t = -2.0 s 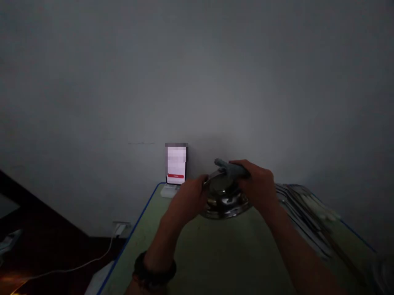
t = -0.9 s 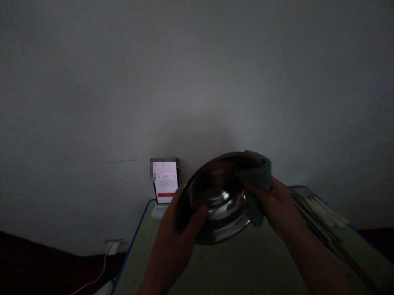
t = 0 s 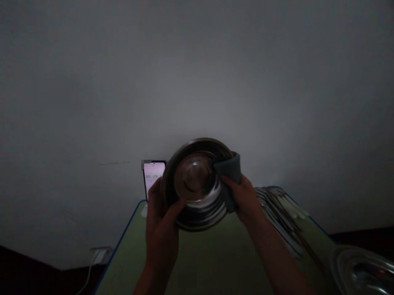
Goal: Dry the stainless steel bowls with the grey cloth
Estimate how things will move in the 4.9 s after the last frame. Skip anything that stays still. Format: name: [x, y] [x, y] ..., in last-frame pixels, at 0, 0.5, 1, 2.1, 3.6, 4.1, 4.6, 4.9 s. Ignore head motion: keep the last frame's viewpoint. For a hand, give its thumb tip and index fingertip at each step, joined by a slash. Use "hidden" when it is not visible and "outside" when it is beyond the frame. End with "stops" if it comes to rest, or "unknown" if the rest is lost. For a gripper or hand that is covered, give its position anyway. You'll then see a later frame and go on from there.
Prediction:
stainless steel bowl: [198, 184] [199, 203] [188, 182] [197, 201] [189, 180] [195, 205] [193, 194] [194, 208]
grey cloth: [230, 175] [227, 168] [225, 181] [227, 168] [223, 191] [231, 178] [226, 189] [226, 178]
left hand: [184, 195]/[171, 176] [179, 189]/[178, 178] [163, 197]/[165, 188] [176, 188]/[173, 178] [179, 206]/[177, 187] [175, 195]/[170, 185] [173, 194]/[164, 179] [179, 196]/[179, 185]
right hand: [221, 175]/[221, 172] [219, 175]/[221, 171] [217, 177]/[220, 168] [219, 175]/[218, 172] [213, 181]/[211, 183] [220, 179]/[219, 170] [215, 182]/[214, 177] [219, 184]/[219, 176]

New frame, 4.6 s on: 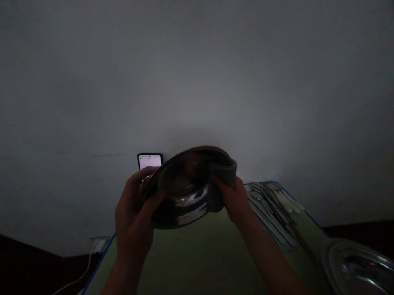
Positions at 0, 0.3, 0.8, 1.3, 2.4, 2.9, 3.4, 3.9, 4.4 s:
stainless steel bowl: [187, 187] [187, 201] [186, 176] [190, 198] [202, 183] [193, 201] [194, 224] [199, 225] [197, 217]
grey cloth: [222, 182] [221, 171] [217, 180] [213, 192] [231, 185] [233, 206] [220, 229] [239, 220] [238, 214]
left hand: [165, 187]/[156, 171] [171, 188]/[171, 177] [162, 183]/[153, 170] [172, 207]/[182, 181] [188, 208]/[193, 210] [168, 186]/[171, 194] [194, 202]/[190, 218] [179, 194]/[178, 213] [162, 185]/[169, 202]
right hand: [210, 175]/[209, 171] [214, 178]/[214, 169] [209, 175]/[208, 171] [218, 186]/[206, 178] [222, 175]/[231, 165] [225, 179]/[208, 175] [199, 212]/[202, 220] [218, 193]/[214, 205] [224, 180]/[214, 192]

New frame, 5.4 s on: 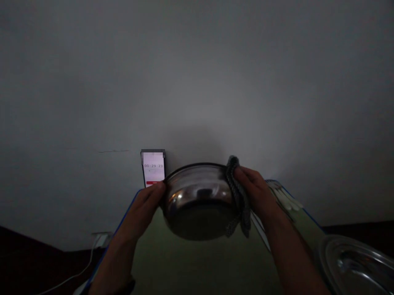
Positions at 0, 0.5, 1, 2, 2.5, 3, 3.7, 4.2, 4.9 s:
stainless steel bowl: [200, 201] [202, 195] [202, 222] [204, 192] [200, 218] [199, 216] [191, 200] [179, 181] [202, 195]
grey cloth: [239, 195] [242, 191] [231, 208] [245, 192] [229, 178] [225, 185] [211, 185] [202, 177] [208, 186]
left hand: [168, 182]/[169, 199] [171, 180]/[173, 198] [188, 188]/[186, 207] [167, 178]/[166, 198] [188, 183]/[187, 204] [186, 182]/[189, 197] [162, 172]/[168, 187] [151, 176]/[165, 173] [196, 185]/[199, 204]
right hand: [228, 171]/[221, 184] [227, 167]/[218, 179] [213, 185]/[211, 196] [238, 160]/[224, 168] [233, 161]/[226, 170] [227, 175]/[220, 153] [213, 178]/[205, 159] [191, 204]/[203, 160] [214, 181]/[205, 161]

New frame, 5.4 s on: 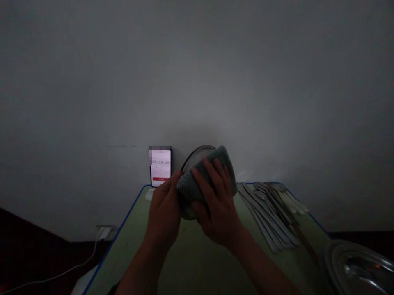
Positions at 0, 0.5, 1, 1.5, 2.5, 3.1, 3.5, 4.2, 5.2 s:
stainless steel bowl: [202, 180] [194, 175] [199, 176] [200, 175] [208, 186] [207, 185] [193, 171] [209, 184] [218, 206]
grey cloth: [206, 179] [206, 179] [212, 176] [216, 176] [215, 178] [210, 181] [195, 180] [233, 178] [224, 182]
left hand: [183, 171]/[191, 184] [167, 164]/[182, 171] [173, 163]/[186, 180] [170, 167]/[186, 173] [189, 170]/[195, 192] [187, 170]/[191, 185] [160, 167]/[179, 166] [177, 175]/[186, 170] [210, 182]/[218, 190]
right hand: [199, 198]/[202, 166] [199, 196]/[201, 165] [210, 189]/[216, 157] [212, 188]/[218, 155] [210, 203]/[207, 169] [216, 186]/[220, 154] [190, 205]/[191, 170] [235, 168]/[234, 147] [223, 176]/[214, 160]

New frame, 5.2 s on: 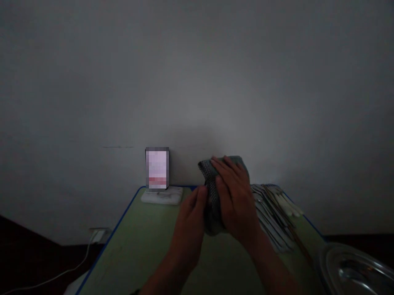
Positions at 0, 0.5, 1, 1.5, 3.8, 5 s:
stainless steel bowl: [214, 209] [218, 207] [199, 202] [202, 207] [195, 195] [203, 219]
grey cloth: [220, 185] [246, 187] [240, 198] [243, 200] [239, 194] [235, 209]
left hand: [206, 185]/[213, 193] [203, 189]/[200, 212] [167, 172]/[169, 185] [179, 177]/[181, 189] [162, 167]/[167, 183] [186, 181]/[183, 195]
right hand: [219, 179]/[210, 162] [246, 170]/[233, 162] [231, 167]/[226, 181] [225, 171]/[221, 182] [233, 166]/[218, 169] [220, 183]/[222, 194]

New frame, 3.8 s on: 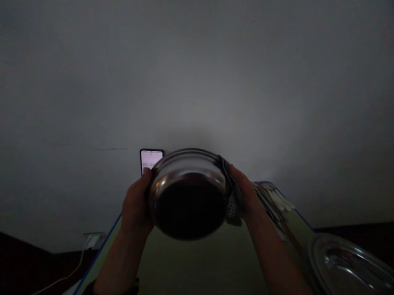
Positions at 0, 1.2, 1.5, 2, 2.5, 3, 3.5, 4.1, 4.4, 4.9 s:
stainless steel bowl: [190, 194] [197, 217] [186, 189] [190, 207] [196, 199] [190, 212] [194, 197] [187, 183] [195, 189] [202, 192]
grey cloth: [231, 192] [228, 207] [227, 195] [219, 210] [223, 209] [216, 224] [225, 202] [242, 165] [202, 182] [206, 180]
left hand: [156, 168]/[161, 184] [180, 181]/[178, 195] [153, 167]/[162, 180] [174, 176]/[175, 187] unknown
right hand: [226, 165]/[211, 168] [213, 181]/[216, 192] [223, 169]/[209, 172] [208, 187]/[215, 199] [211, 192]/[220, 204] [202, 219]/[202, 212] [222, 198]/[216, 193] [259, 160]/[245, 158] [218, 175]/[217, 155] [199, 189]/[198, 168]

